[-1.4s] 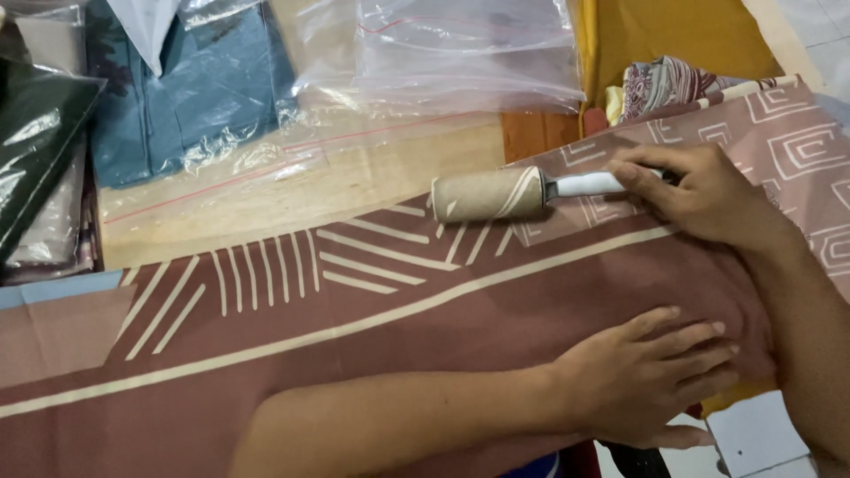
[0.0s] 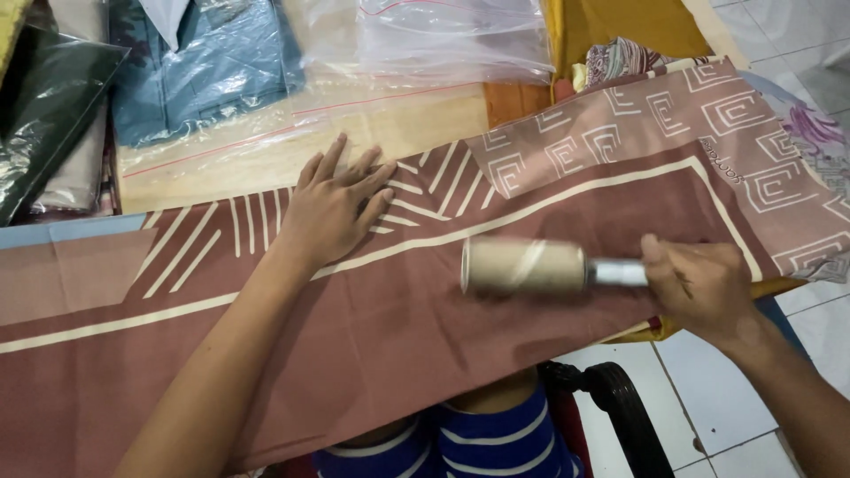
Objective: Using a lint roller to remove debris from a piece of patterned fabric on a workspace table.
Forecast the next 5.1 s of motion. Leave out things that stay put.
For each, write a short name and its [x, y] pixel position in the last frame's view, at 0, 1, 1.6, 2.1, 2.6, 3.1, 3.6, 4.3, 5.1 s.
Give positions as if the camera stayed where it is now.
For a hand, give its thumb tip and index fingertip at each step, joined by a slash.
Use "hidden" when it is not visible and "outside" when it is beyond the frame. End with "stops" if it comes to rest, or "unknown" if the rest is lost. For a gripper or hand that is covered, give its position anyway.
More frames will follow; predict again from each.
lint roller with white handle: [558, 268] [573, 321] [615, 318] [595, 311] [596, 294] [617, 264] [633, 247] [650, 306] [677, 187]
left hand: [388, 196]/[393, 164] [458, 258]/[478, 219] stops
right hand: [646, 254]/[667, 287] [647, 300]/[674, 327] [689, 284]/[748, 310] [668, 282]/[713, 311] [670, 269]/[700, 308] [702, 252]/[747, 296] [721, 250]/[734, 289] [715, 267]/[744, 310] [753, 170]/[754, 223]

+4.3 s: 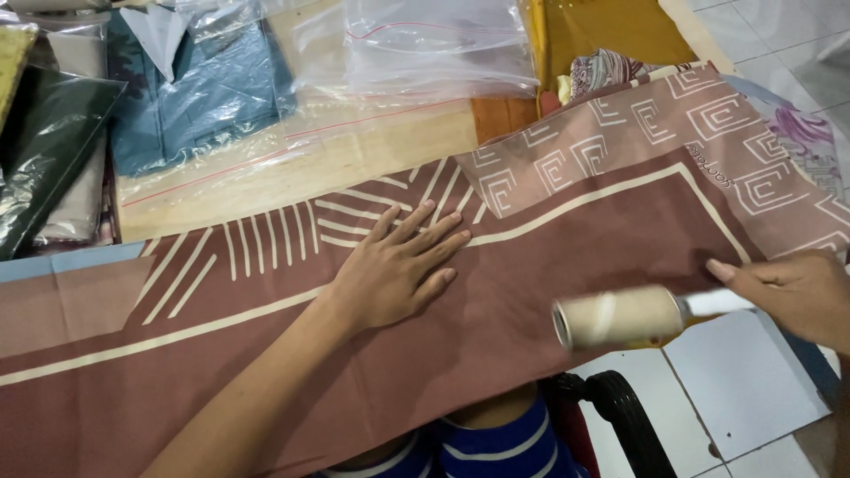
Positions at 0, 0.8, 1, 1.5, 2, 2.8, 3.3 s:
lint roller with white handle: [651, 313] [671, 193] [672, 235] [636, 128] [598, 109] [449, 174] [426, 185]
left hand: [452, 273]/[469, 233] [452, 272]/[468, 231] [452, 272]/[468, 231] [454, 271]/[470, 230] [484, 309]/[499, 285] [520, 397]/[558, 373] [520, 400]/[557, 371]
right hand: [714, 272]/[746, 315] [746, 173]/[751, 227] [734, 205]/[753, 239] [715, 103]/[712, 139] [672, 79]/[707, 133] [510, 190]/[521, 183] [490, 211]/[498, 190]

